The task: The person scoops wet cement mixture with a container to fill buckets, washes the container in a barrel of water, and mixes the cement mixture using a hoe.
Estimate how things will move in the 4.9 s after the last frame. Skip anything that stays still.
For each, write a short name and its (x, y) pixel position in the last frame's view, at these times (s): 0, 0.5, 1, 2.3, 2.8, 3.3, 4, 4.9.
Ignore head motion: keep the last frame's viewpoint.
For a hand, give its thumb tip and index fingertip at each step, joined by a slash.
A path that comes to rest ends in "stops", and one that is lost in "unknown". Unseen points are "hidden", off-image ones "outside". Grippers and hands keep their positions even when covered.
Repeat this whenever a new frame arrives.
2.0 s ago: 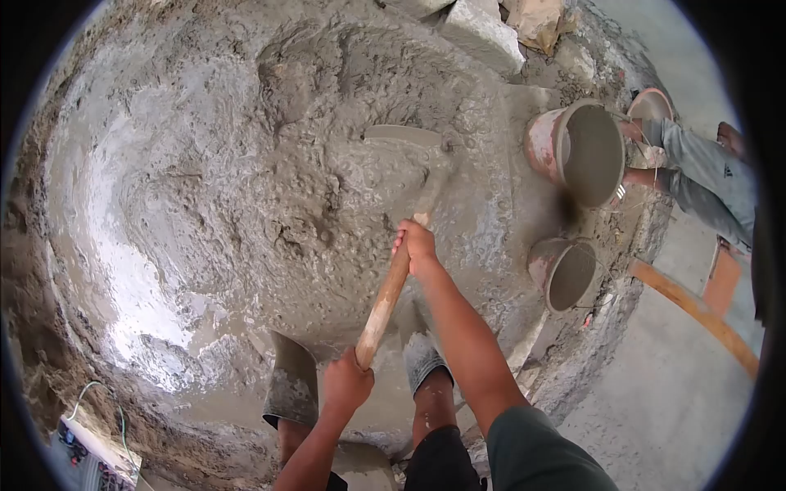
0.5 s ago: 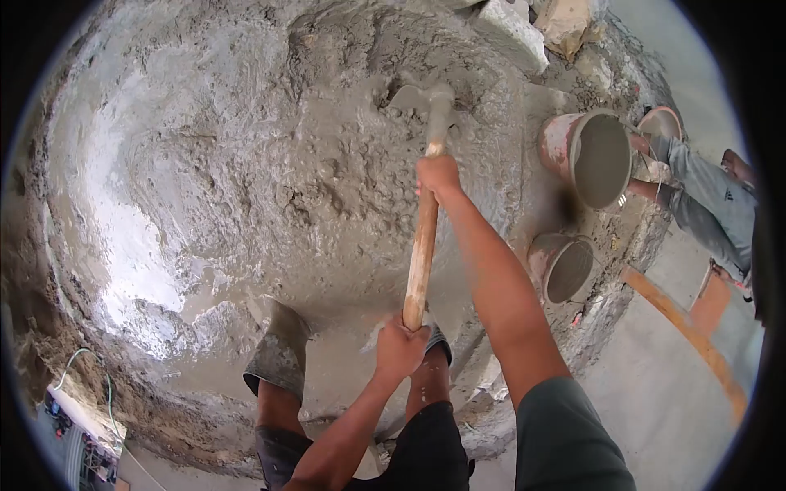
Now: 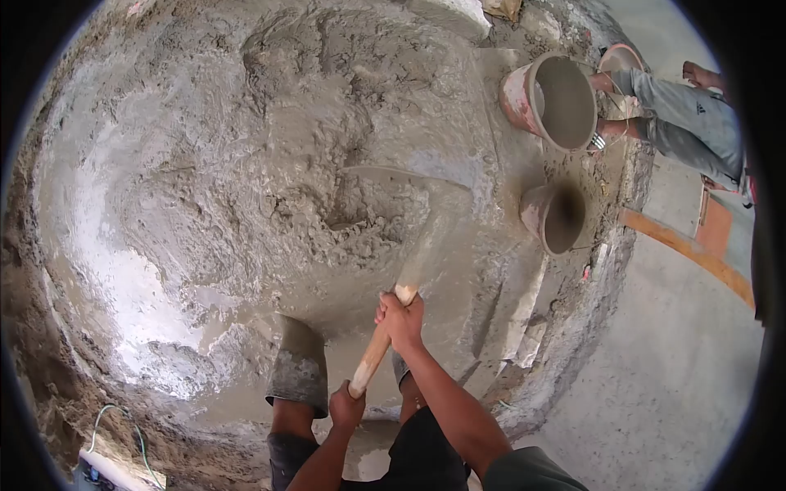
wooden-handled hoe: (407, 291) (469, 104) (407, 224) (393, 331) (413, 98) (415, 200) (433, 109) (442, 304)
left hand: (360, 387)/(351, 385) (389, 221)/(382, 215) (343, 366)/(334, 361) (391, 436)/(383, 431) (436, 236)/(428, 233) (453, 350)/(448, 350) (459, 252)/(449, 246) (413, 404)/(405, 396)
right hand: (381, 291)/(387, 292) (447, 101)/(447, 105) (387, 225)/(390, 231) (378, 340)/(385, 338) (407, 106)/(410, 108) (405, 222)/(410, 224) (421, 128)/(426, 130) (423, 305)/(429, 308)

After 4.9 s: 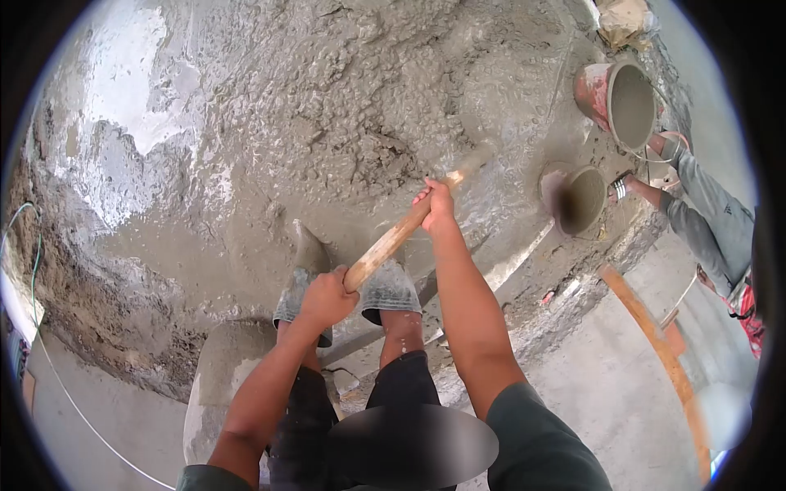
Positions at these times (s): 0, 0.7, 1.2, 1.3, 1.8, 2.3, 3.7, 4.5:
wooden-handled hoe: (453, 179) (378, 213) (539, 10) (532, 14) (482, 70) (378, 193) (488, 123) (492, 169)
left hand: (353, 292)/(347, 277) (251, 292)/(252, 285) (573, 99)/(571, 105) (569, 105)/(566, 110) (497, 191)/(496, 192) (363, 365)/(365, 360) (470, 264)/(471, 263) (394, 292)/(389, 278)
right hand: (424, 179)/(429, 186) (334, 205)/(340, 210) (524, 19)/(526, 23) (519, 26)/(520, 30) (468, 84)/(468, 88) (361, 223)/(374, 215) (469, 131)/(469, 135) (464, 160)/(474, 162)

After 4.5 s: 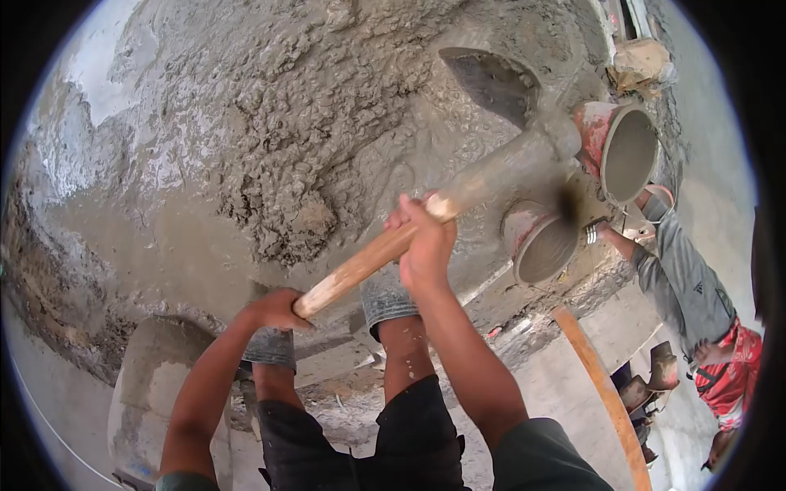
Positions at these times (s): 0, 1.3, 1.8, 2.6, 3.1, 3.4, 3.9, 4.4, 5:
wooden-handled hoe: (442, 206) (279, 313) (340, 16) (340, 68) (267, 275) (324, 274) outside (410, 87) (273, 305)
left hand: (306, 330)/(304, 312) (211, 427)/(210, 421) (272, 285)/(270, 265) (293, 326)/(287, 311) (249, 433)/(245, 422) (261, 406)/(252, 399) (410, 56)/(401, 46) (294, 253)/(290, 238) (239, 398)/(228, 390)
right hand: (403, 194)/(416, 198) (251, 320)/(258, 320) (303, 49)/(310, 59) (312, 101)/(320, 105) (253, 289)/(254, 295) (278, 285)/(288, 289) outside (382, 109)/(382, 111) (241, 314)/(249, 311)

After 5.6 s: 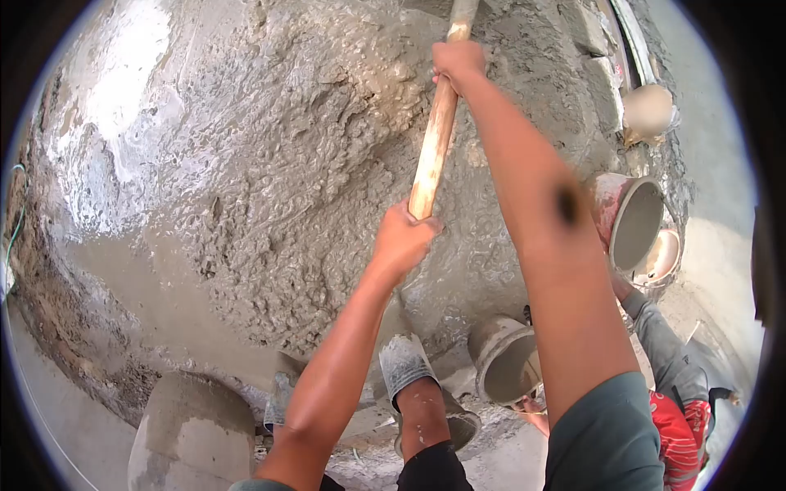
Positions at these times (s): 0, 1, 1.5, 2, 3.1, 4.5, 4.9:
wooden-handled hoe: (458, 33) (293, 355) (436, 270) (499, 62) (406, 308) (290, 407) (326, 343)
left hand: (437, 223)/(430, 216) (258, 471)/(255, 465) (314, 392)/(308, 378) (468, 241)/(459, 241) (303, 417)/(296, 405) outside/(247, 486) (280, 405)/(275, 392)
right hand: (436, 54)/(442, 61) (260, 361)/(269, 363) (368, 287)/(379, 291) (482, 73)/(482, 77) (346, 325)/(359, 326) (267, 417)/(271, 419) (304, 320)/(312, 325)

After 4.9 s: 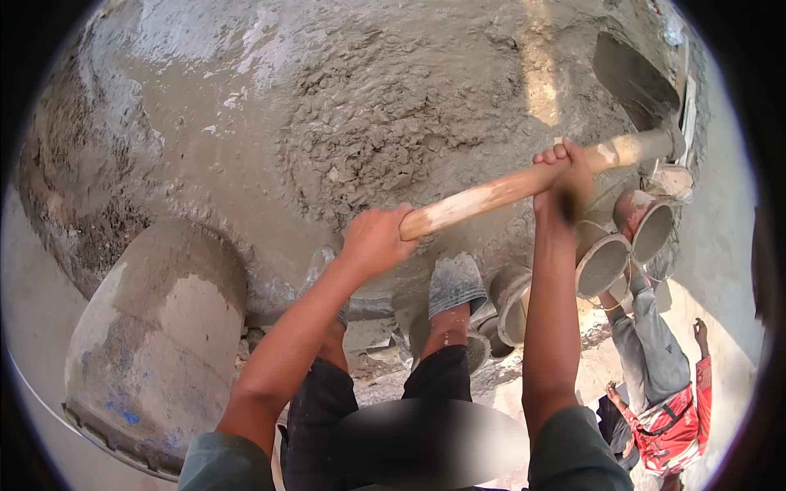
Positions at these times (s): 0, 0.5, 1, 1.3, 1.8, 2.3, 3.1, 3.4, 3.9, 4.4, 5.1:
wooden-handled hoe: (598, 157) (405, 289) (378, 106) (357, 288) (687, 292) (585, 342) (487, 472) (479, 457) (636, 322) (690, 222) hidden
left hand: (405, 246)/(402, 229) (299, 403)/(295, 393) (346, 299)/(332, 285) (313, 434)/(302, 425) (217, 425)/(223, 420) (235, 461)/(239, 466) (130, 453)/(136, 452) (141, 450)/(143, 448) (150, 415)/(151, 414) unknown
right hand: (553, 145)/(554, 151) (363, 299)/(370, 297) (373, 119)/(377, 122) (333, 301)/(337, 304) (652, 306)/(649, 313) (574, 392)/(579, 391) (472, 484)/(473, 485) (465, 473)/(465, 475) (537, 447)/(533, 449) (691, 232)/(689, 237) unknown

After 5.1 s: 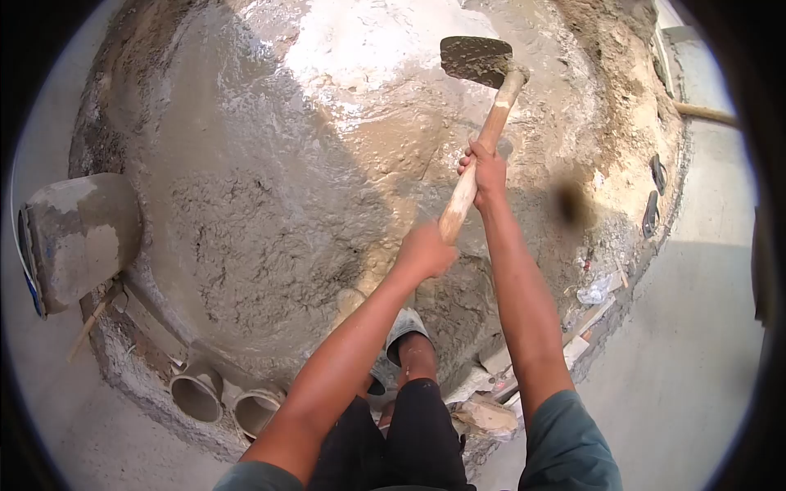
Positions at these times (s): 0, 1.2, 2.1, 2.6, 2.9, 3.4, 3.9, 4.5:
wooden-handled hoe: (494, 125) (388, 295) (412, 269) (395, 324) (474, 217) (402, 303) (359, 200) (332, 121)
left hand: (455, 249)/(444, 232) (376, 410)/(369, 400) (383, 368)/(381, 361) (341, 419)/(341, 408) (432, 312)/(434, 305) (353, 398)/(352, 390) (323, 335)/(320, 322) (357, 213)/(355, 211)
right hand: (471, 139)/(474, 148) (370, 310)/(378, 309) (406, 279)/(420, 282) (376, 340)/(378, 342) (473, 220)/(475, 224) (388, 316)/(391, 318) (333, 228)/(340, 228) (349, 135)/(351, 134)

